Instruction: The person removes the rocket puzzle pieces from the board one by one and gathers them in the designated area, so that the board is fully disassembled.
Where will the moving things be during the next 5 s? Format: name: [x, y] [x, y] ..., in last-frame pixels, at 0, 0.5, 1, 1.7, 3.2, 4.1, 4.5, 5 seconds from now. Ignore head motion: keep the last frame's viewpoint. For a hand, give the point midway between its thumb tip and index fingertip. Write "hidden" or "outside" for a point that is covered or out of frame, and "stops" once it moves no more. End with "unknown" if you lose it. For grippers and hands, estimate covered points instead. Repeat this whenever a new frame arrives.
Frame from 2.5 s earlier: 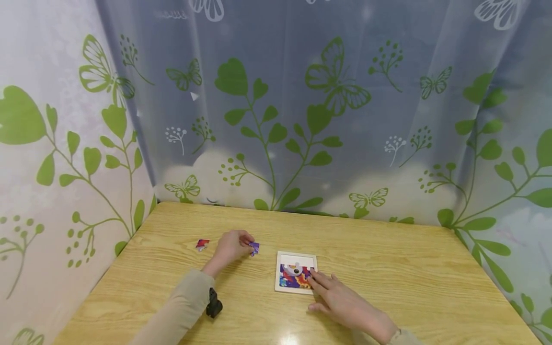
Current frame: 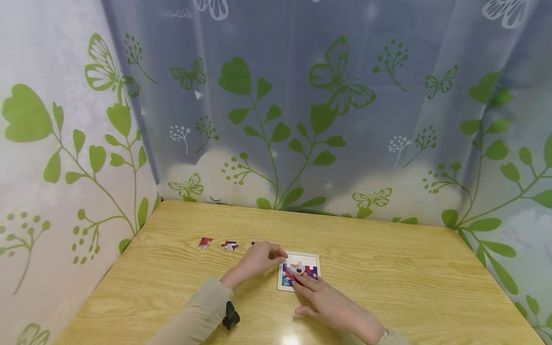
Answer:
purple and white puzzle edge piece: [288, 267] [288, 268] [289, 267] [288, 266] [284, 263] [245, 256] [224, 254] [201, 259]
left hand: [286, 254] [286, 255] [287, 254] [291, 257] [281, 252] [243, 245] [224, 244] [203, 248]

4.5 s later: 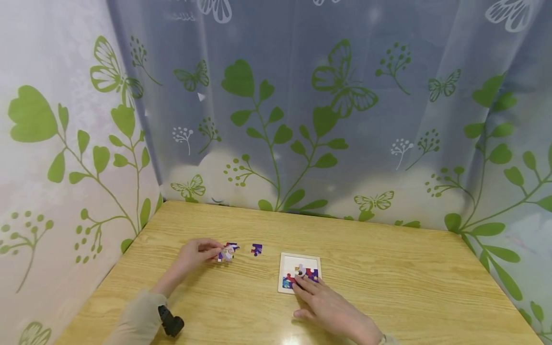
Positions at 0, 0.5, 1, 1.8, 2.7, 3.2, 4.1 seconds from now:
purple and white puzzle edge piece: [225, 255] [202, 260] stops
left hand: [225, 245] [205, 249] [204, 253] [212, 238] [260, 236] [289, 244] [301, 256]

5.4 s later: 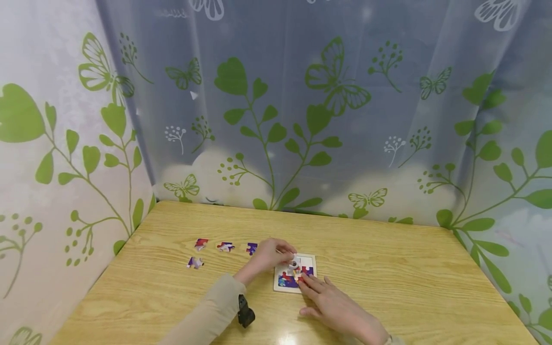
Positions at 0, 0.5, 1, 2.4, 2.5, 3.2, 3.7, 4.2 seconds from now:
white puzzle piece with rocket window: [294, 266] [285, 257] [262, 257] [221, 261] stops
left hand: [294, 251] [285, 245] [262, 246] [226, 254] [226, 256] [227, 249] [242, 239] [268, 238]

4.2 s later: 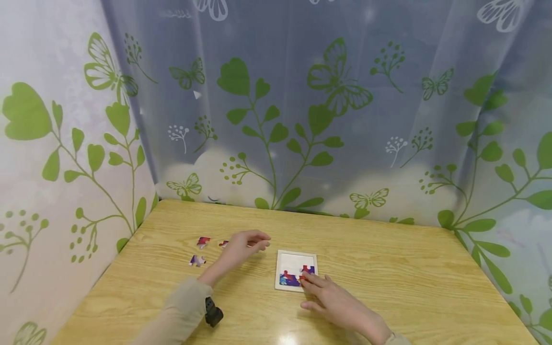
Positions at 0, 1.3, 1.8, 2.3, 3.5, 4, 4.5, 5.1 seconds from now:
red and purple puzzle edge piece: [308, 269] [308, 269] [309, 271] [310, 270] [294, 255] [269, 250] [250, 260] [250, 262]
left hand: [269, 237] [303, 255] [306, 257] [307, 259] [290, 247] [267, 243] [250, 251] [251, 258]

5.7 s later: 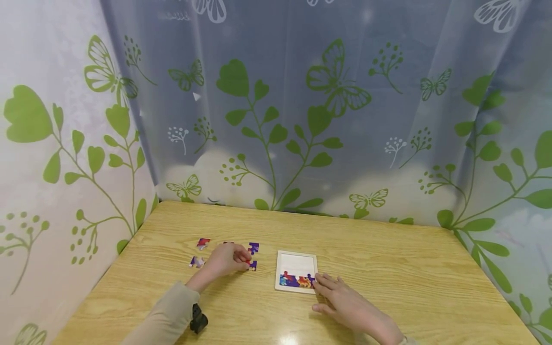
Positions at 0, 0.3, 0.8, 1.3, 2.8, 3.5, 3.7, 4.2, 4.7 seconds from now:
left hand: [251, 259] [250, 248] [257, 238] [276, 247] [289, 264] [289, 262] [290, 260] [288, 262] [284, 269]
right hand: [311, 287] [311, 287] [311, 285] [300, 288] [295, 293] [295, 293] unknown

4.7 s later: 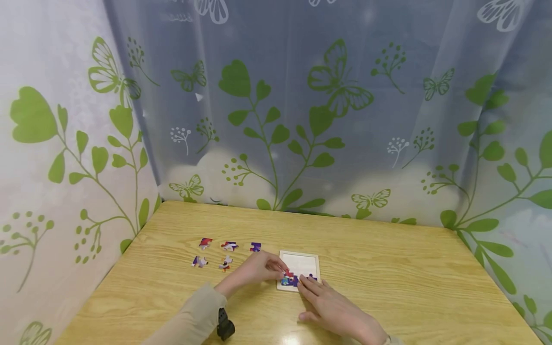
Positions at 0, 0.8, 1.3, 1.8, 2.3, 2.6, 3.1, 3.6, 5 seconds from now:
blue, red and purple puzzle corner piece: [287, 279] [277, 265] [259, 263] [243, 264] [223, 266] [205, 266] [188, 281] [189, 283] hidden
left hand: [285, 269] [273, 256] [256, 254] [241, 254] [222, 257] [206, 258] [190, 270] [193, 275] [242, 242]

